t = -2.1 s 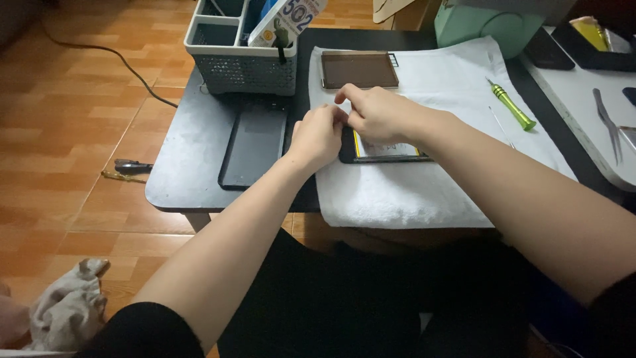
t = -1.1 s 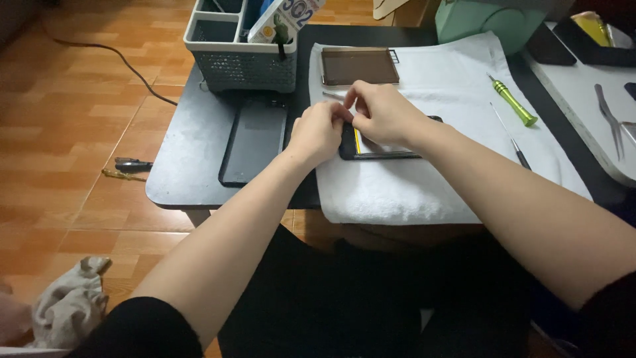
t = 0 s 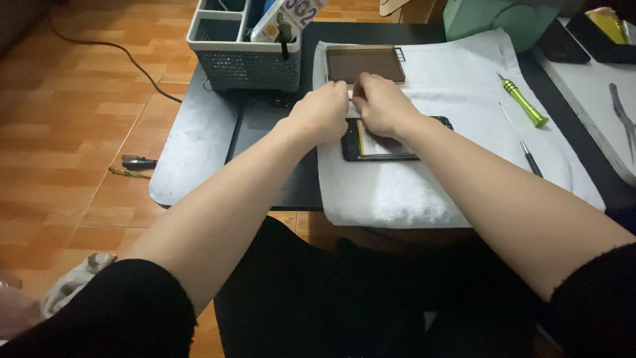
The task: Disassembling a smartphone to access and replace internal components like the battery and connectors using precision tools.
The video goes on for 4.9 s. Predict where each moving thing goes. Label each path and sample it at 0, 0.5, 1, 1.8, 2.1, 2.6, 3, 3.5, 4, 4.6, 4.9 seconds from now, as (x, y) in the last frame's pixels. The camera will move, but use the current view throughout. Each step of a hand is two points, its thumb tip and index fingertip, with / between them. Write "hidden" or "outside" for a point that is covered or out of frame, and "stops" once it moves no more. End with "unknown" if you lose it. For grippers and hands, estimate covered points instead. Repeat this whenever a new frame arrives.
small silver screwdriver: (351, 98) (367, 105) (383, 80) (311, 144) (305, 143) (305, 123) (379, 78) (370, 98) (364, 109) (358, 102) (356, 103)
left hand: (334, 115)/(341, 103) (338, 104)/(342, 94) (327, 71)/(328, 64) (323, 78)/(337, 70) (326, 76)/(339, 71) (317, 58)/(326, 57) (330, 104)/(344, 84) (334, 112)/(350, 102) (332, 120)/(347, 113) (333, 124)/(347, 109) (333, 124)/(349, 116)
right hand: (357, 98)/(358, 96) (381, 107)/(376, 103) (395, 94)/(381, 84) (333, 130)/(335, 125) (320, 130)/(319, 134) (338, 130)/(322, 122) (385, 94)/(378, 90) (354, 114)/(362, 118) (349, 116)/(366, 129) (342, 113)/(359, 124) (343, 116)/(358, 123)

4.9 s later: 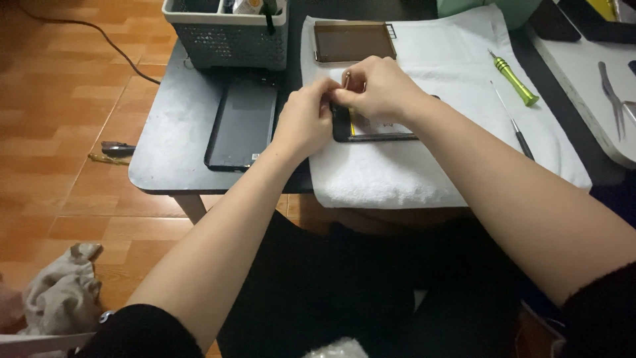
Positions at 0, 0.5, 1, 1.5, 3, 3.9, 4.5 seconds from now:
small silver screwdriver: (347, 81) (343, 85) hidden hidden hidden (327, 87) (328, 87)
left hand: (323, 104)/(340, 95) (339, 111)/(342, 71) (338, 108)/(335, 83) (338, 112)/(338, 96) (324, 107)/(335, 107) (324, 107)/(332, 115) (323, 108)/(333, 112)
right hand: (333, 95)/(348, 102) (335, 102)/(346, 105) (326, 86)/(359, 101) (336, 91)/(351, 103) (337, 89)/(348, 96) (339, 101)/(330, 88) (340, 100)/(331, 90)

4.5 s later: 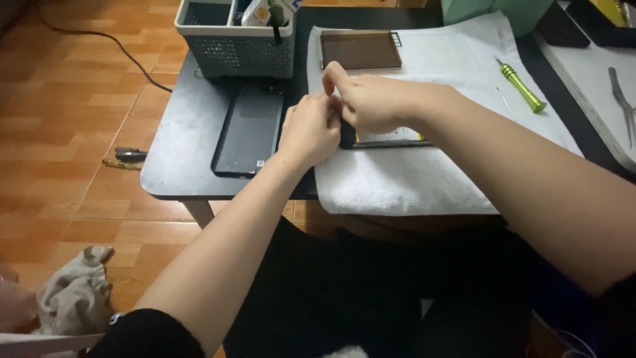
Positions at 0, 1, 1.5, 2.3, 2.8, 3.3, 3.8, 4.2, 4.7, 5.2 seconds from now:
small silver screwdriver: (333, 94) (334, 98) (335, 96) (335, 96) hidden hidden hidden hidden hidden (396, 87)
left hand: (329, 115)/(338, 119) (327, 118)/(336, 118) (328, 119)/(337, 119) (329, 115)/(335, 118) (329, 115)/(339, 116) (329, 114)/(332, 121) (338, 118)/(347, 119) (349, 112)/(345, 117) (328, 103)/(333, 97) (329, 68)/(333, 54)
right hand: (345, 107)/(336, 97) (340, 106)/(337, 97) (349, 110)/(335, 96) (342, 101)/(339, 95) (343, 98)/(337, 88) (336, 100)/(333, 96) (357, 91)/(342, 70) (375, 94)/(368, 74) (383, 92)/(375, 77) (398, 81)/(392, 71)

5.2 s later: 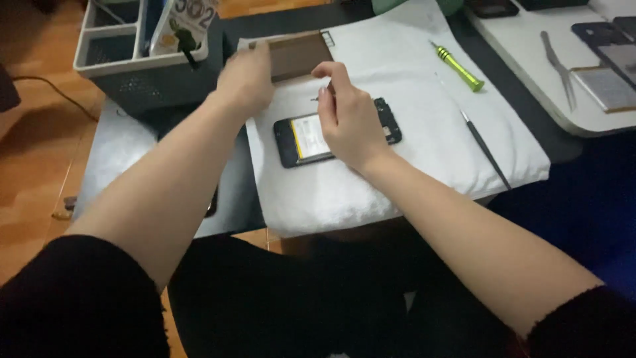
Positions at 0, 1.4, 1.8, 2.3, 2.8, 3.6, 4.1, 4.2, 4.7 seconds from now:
small silver screwdriver: (324, 94) (317, 101) (298, 125) (289, 130) (286, 131) (278, 136) (273, 139) stops
left hand: (264, 78)/(265, 62) (286, 156)/(290, 108) (285, 154)/(287, 119) (283, 151)/(287, 125) (284, 150)/(288, 127) (286, 151)/(287, 122) (283, 156)/(287, 135) (285, 156)/(292, 144) (286, 155)/(297, 150)
right hand: (325, 88)/(316, 78) (314, 98)/(313, 92) (287, 132)/(303, 137) (279, 136)/(303, 147) (281, 139)/(306, 148) (284, 139)/(295, 138) (279, 146)/(272, 135) (281, 152)/(273, 137) (283, 152)/(272, 136)

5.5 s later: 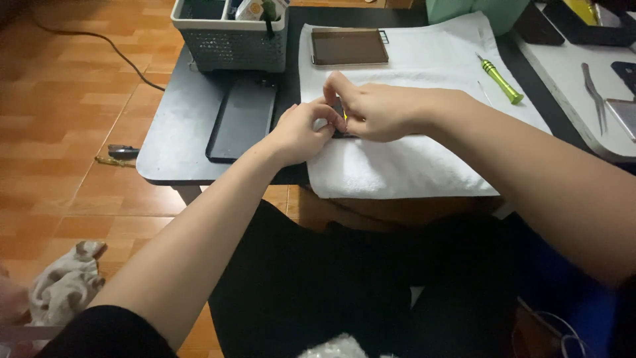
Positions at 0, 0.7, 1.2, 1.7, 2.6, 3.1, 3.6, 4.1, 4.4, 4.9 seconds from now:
small silver screwdriver: (337, 106) (367, 106) (392, 99) (395, 98) (397, 96) (469, 79) hidden hidden hidden hidden
black plastic motherboard cover: (434, 98) (434, 98) (434, 98) (434, 98) (434, 98) (434, 98) (453, 122) (442, 123) (443, 119) (462, 120)
left hand: (333, 129)/(344, 129) (340, 138)/(345, 135) (346, 125)/(338, 129) (326, 132)/(339, 111) (317, 59)/(313, 54) (356, 112)/(352, 87) (331, 115)/(334, 87) (345, 117)/(330, 86) stops
right hand: (344, 121)/(338, 104) (364, 100)/(362, 94) (396, 94)/(394, 85) (397, 95)/(395, 86) (402, 95)/(399, 88) (474, 80)/(475, 71) (420, 106)/(428, 92) (408, 113)/(433, 95) (418, 111)/(440, 93) (468, 111)/(468, 94)

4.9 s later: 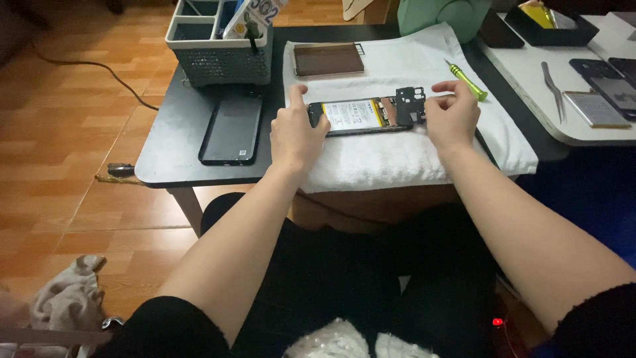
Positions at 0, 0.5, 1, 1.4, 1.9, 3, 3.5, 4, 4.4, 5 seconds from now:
black plastic motherboard cover: (411, 105) (397, 112) (398, 112) (399, 115) (398, 114) (397, 114) (397, 115) (397, 114) (397, 114) (393, 109)
left hand: (321, 122)/(305, 93) (321, 120)/(304, 91) (321, 118)/(306, 94) (330, 116)/(332, 97) (301, 119)/(301, 99) (311, 136)/(321, 101) (309, 134)/(325, 102) (304, 110)/(323, 106) (329, 115)/(325, 99) (319, 103)/(320, 98)
right hand: (435, 108)/(434, 93) (422, 107)/(413, 100) (425, 107)/(415, 104) (425, 109)/(415, 106) (423, 109)/(414, 108) (422, 110)/(412, 107) (422, 110)/(413, 108) (421, 107)/(412, 111) (421, 110)/(412, 110) (394, 111)/(402, 101)

